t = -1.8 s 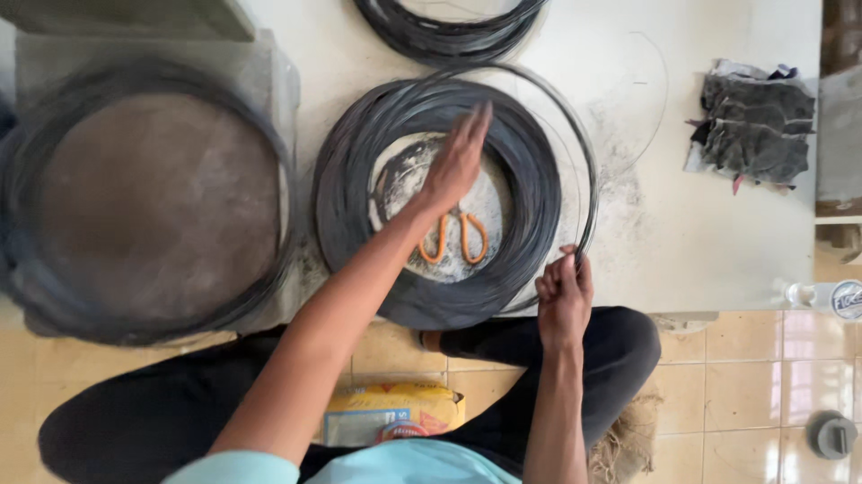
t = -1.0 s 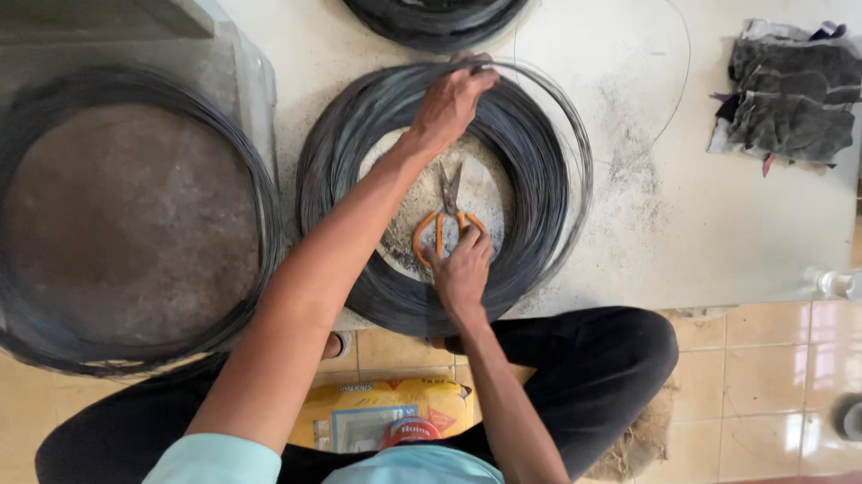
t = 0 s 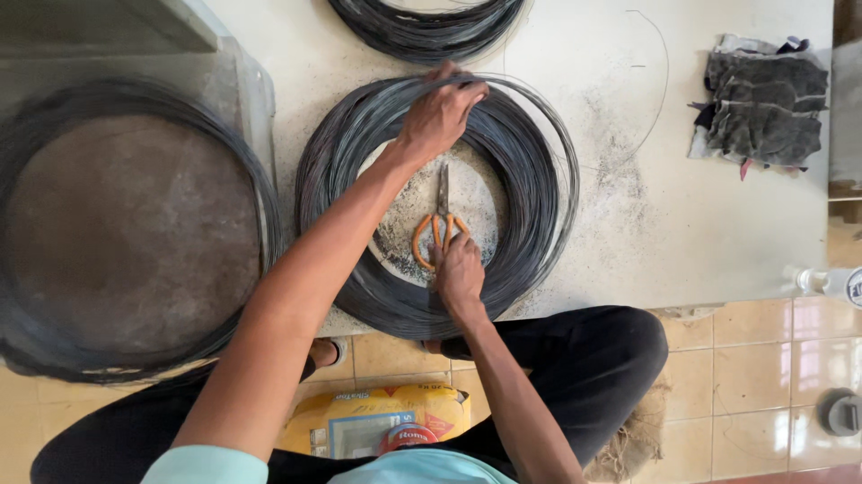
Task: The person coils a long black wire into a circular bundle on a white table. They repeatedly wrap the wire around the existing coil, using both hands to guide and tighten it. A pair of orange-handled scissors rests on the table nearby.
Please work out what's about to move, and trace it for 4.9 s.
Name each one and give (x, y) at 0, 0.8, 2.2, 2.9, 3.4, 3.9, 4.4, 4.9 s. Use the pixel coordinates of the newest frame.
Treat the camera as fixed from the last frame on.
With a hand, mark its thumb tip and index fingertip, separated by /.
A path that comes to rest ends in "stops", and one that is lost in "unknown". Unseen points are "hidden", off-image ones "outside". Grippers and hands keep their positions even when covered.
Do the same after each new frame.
orange-handled scissors: (442, 222) (479, 187) (448, 221) stops
thin bundle of black wire loops: (447, 199) (440, 209) (439, 214) (450, 258) (440, 366) (69, 317) (72, 266) (18, 297)
left hand: (479, 99)/(485, 89) (463, 114)/(471, 114) (463, 124)/(479, 105) (337, 214)/(321, 170) (315, 223)/(315, 154) outside (37, 221)/outside (157, 371)/(129, 312)
right hand: (431, 245)/(458, 242) (474, 193)/(458, 203) (518, 201)/(593, 180) (592, 236)/(585, 236) (638, 266)/(625, 244) (293, 197)/(281, 195) (259, 184)/(266, 172) (296, 263)/(294, 242)

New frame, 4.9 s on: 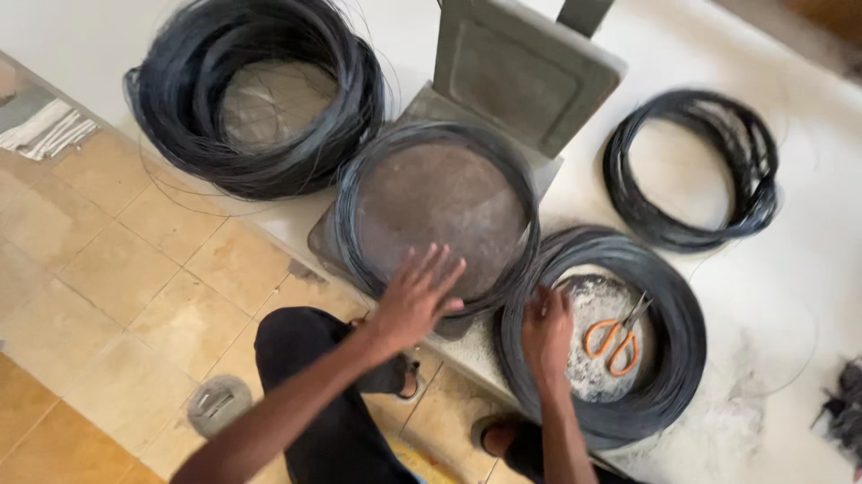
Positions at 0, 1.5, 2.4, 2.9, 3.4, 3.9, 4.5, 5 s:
left hand: (465, 303)/(469, 260) (556, 359)/(566, 351) (575, 387)/(571, 375) (594, 393)/(600, 388) (594, 427)/(594, 406) (596, 431)/(600, 415) (587, 425)/(593, 420) (581, 430)/(590, 424)
right hand: (532, 301)/(540, 288) (597, 385)/(606, 382) (615, 380)/(632, 381) (681, 400)/(692, 403) (685, 385)/(693, 390) (703, 399)/(706, 402) (627, 421)/(622, 443) (642, 437)/(641, 439)

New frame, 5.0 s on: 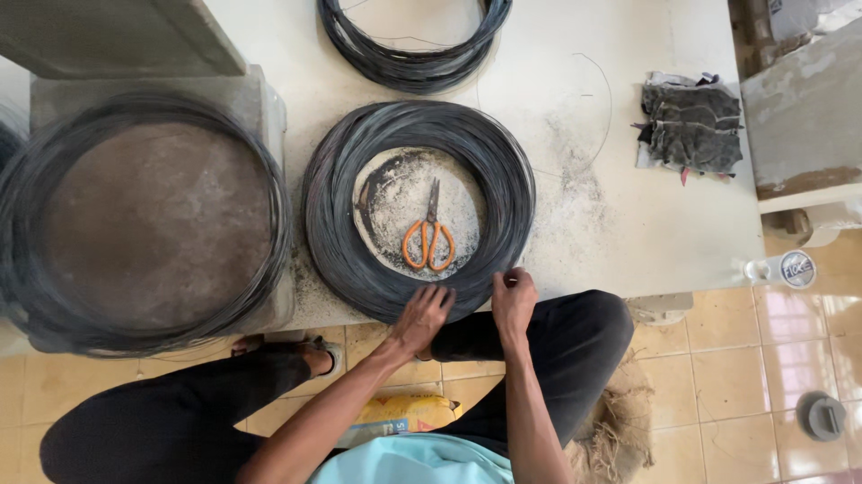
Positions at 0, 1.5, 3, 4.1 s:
thin bundle of black wire loops: (424, 212) (440, 202) (439, 185) (438, 202)
left hand: (448, 307)/(454, 295) (362, 155)/(367, 137) (354, 139)/(359, 119) (460, 311)/(463, 299)
right hand: (499, 275)/(503, 275) (522, 204)/(535, 203) (512, 209)/(524, 198) (536, 225)/(521, 231)

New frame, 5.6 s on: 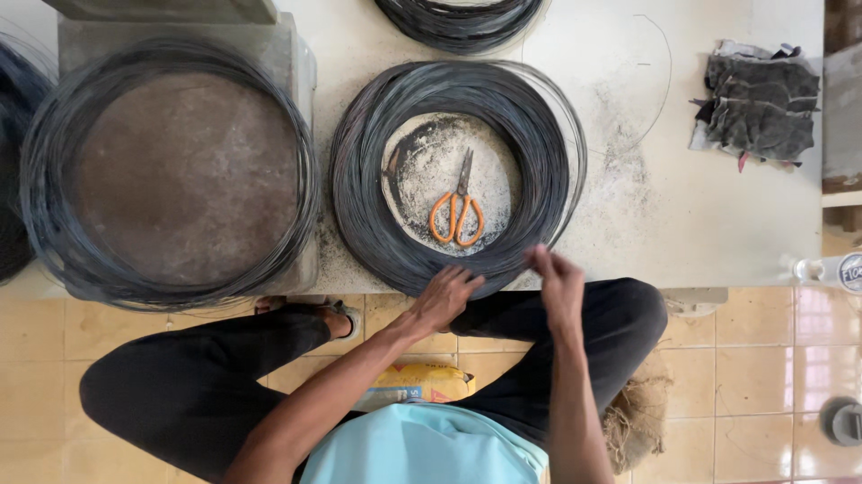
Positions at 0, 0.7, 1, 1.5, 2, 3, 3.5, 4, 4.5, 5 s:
thin bundle of black wire loops: (467, 175) (466, 182) (479, 176) (484, 168) (480, 172) (473, 169) (474, 172) (488, 165) (482, 160) (486, 171)
left hand: (466, 291)/(485, 283) (474, 293)/(479, 290) (476, 243)/(470, 227) (433, 113)/(432, 76) (439, 91)/(442, 75) (436, 81)/(443, 74) (420, 75)/(428, 69) (450, 81)/(446, 81) (447, 67)/(431, 82) (414, 88)/(413, 89)
right hand: (537, 245)/(526, 253) (563, 194)/(580, 187) (585, 182)/(589, 186) (591, 187)/(594, 184) (587, 184)/(588, 183) (572, 166)/(579, 170) (578, 175)/(579, 177) (595, 176)/(589, 177) (568, 188)/(579, 194) (589, 198)/(574, 204)

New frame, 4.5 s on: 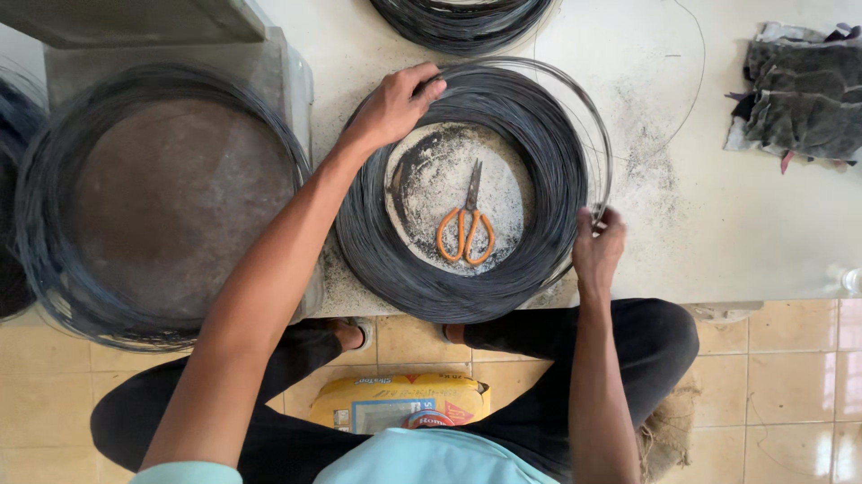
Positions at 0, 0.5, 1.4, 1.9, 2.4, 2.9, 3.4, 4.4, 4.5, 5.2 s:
thin bundle of black wire loops: (488, 179) (492, 189) (494, 192) (494, 192) (489, 191) (476, 184) (485, 191) (476, 207) stops
left hand: (445, 83)/(428, 99) (413, 101)/(412, 101) (409, 147)/(398, 131) (402, 124)/(401, 121) (417, 106)/(414, 122) (426, 101)/(423, 122) (429, 101)/(424, 108) (394, 257)/(399, 237) (394, 257)/(401, 233) (406, 269)/(407, 230)
right hand: (584, 205)/(596, 208) (607, 219)/(590, 225) (610, 227)/(596, 229) (606, 223)/(594, 224) (586, 209)/(605, 210) (377, 253)/(393, 217) (370, 247)/(379, 248) (396, 246)/(395, 256) (394, 245)/(393, 256) (395, 260)/(403, 281)

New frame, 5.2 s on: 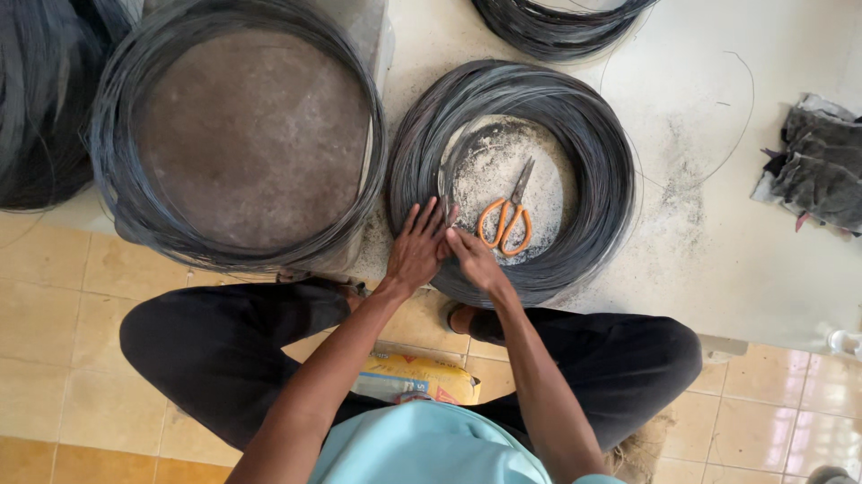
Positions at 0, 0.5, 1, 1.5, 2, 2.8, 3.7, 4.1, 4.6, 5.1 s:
thin bundle of black wire loops: (532, 202) (550, 219) (559, 228) (554, 211) (544, 199) (545, 192) (591, 183) (536, 181) (547, 188) (602, 160)
left hand: (446, 245)/(458, 207) (448, 245)/(456, 219) (445, 249)/(457, 224) (429, 211)/(443, 203) (456, 191)/(466, 205) (456, 176)/(462, 195) (450, 193)/(459, 211) (437, 193)/(447, 206) (438, 200)/(446, 216) (434, 207)/(445, 223)
right hand: (444, 232)/(445, 254) (449, 226)/(444, 245) (454, 232)/(447, 250) (467, 225)/(463, 246) (452, 277)/(465, 270) (463, 271)/(464, 261) (466, 267)/(483, 289) (475, 307)/(480, 326) (552, 275)/(536, 273) (621, 272)/(614, 276)

